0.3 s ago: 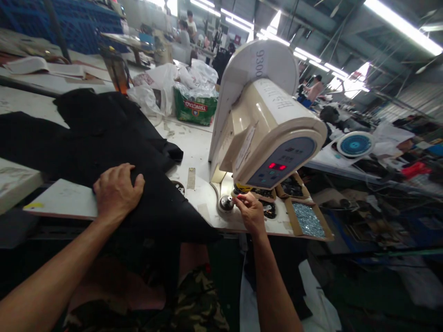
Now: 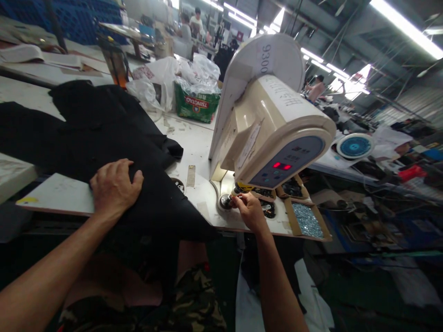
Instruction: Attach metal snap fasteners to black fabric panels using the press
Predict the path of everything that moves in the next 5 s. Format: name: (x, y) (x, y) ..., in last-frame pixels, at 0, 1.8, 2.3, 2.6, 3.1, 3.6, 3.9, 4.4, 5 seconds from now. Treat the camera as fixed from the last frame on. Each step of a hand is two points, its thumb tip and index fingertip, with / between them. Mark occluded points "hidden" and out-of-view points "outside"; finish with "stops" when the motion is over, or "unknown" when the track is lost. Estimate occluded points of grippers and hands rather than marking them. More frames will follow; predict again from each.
dark snap fastener cap: hidden hidden (291, 182) (288, 181) (234, 194) (233, 193) (233, 194) hidden hidden
left hand: (141, 172)/(133, 163) (145, 172)/(140, 159) (143, 171)/(135, 163) (141, 171)/(133, 163) (142, 172)/(133, 163) (142, 172)/(132, 163) (141, 172)/(133, 163) (141, 171)/(133, 162) (119, 170)/(116, 159)
right hand: (233, 197)/(231, 202) (286, 184)/(289, 187) (291, 181)/(291, 184) (288, 179)/(285, 180) (236, 196)/(234, 199) (235, 199)/(232, 199) (233, 201)/(230, 199) (241, 208)/(246, 200) (196, 230)/(200, 229)

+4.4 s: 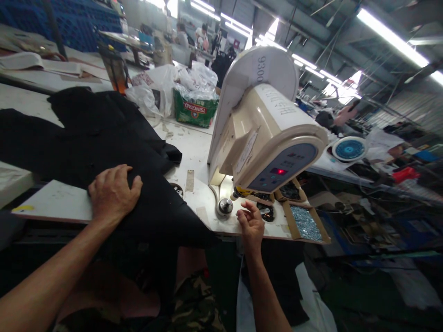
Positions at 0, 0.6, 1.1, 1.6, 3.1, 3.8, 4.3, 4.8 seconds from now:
black fabric panel: (146, 188) (138, 191) (161, 221) (162, 216) (164, 223) (156, 218) (165, 221) (165, 227)
left hand: (139, 177)/(130, 168) (117, 177)/(114, 166) (144, 218)/(152, 210) (145, 219)/(153, 210) (133, 242)/(145, 238) (126, 240)/(139, 235) (148, 192)/(157, 182) (153, 200)/(164, 188)
right hand: (239, 213)/(244, 205) (195, 236)/(198, 235) (227, 264)/(226, 250) (213, 249)/(216, 250) (214, 259)/(217, 243) (219, 265)/(213, 245) (231, 272)/(223, 253) (233, 269)/(226, 254)

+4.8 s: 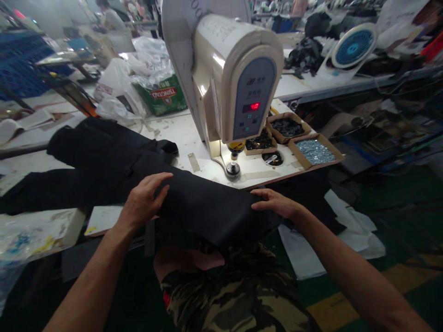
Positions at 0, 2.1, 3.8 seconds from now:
black fabric panel: (190, 203) (224, 273) (218, 191)
left hand: (168, 187)/(171, 175) (268, 242)/(264, 225) (228, 160)/(227, 162)
right hand: (253, 208)/(246, 202) (298, 238)/(277, 220) (239, 164)/(233, 160)

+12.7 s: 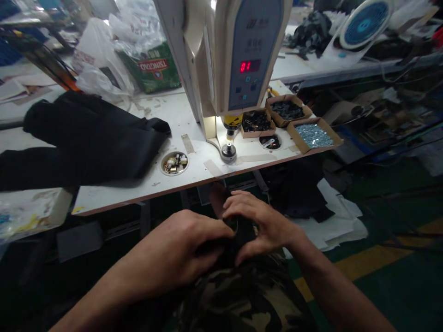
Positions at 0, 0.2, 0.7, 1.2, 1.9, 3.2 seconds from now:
black fabric panel: (228, 251) (221, 228) (215, 238) (212, 246) (223, 240) (201, 227)
left hand: (223, 251)/(236, 247) (195, 263)/(218, 251) (188, 282)/(197, 292) (165, 286)/(171, 298) (163, 289)/(166, 302) unknown
right hand: (238, 263)/(225, 220) (243, 235)/(240, 239) (245, 259)/(240, 264) (260, 238)/(244, 233) (279, 222)/(275, 218) (291, 216)/(285, 215)

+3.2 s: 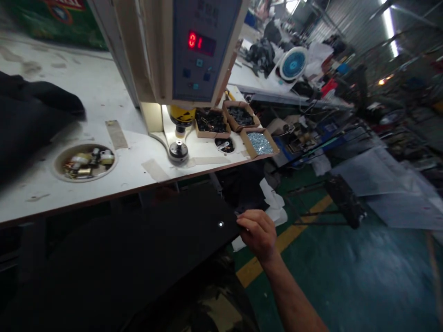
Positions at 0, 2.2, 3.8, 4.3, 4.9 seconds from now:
black fabric panel: (125, 263) (67, 303) (134, 317) (172, 209) (163, 192)
right hand: (241, 224)/(235, 224) (211, 242)/(197, 245) (136, 285)/(100, 242) (183, 239)/(165, 207) (241, 124)/(236, 122)

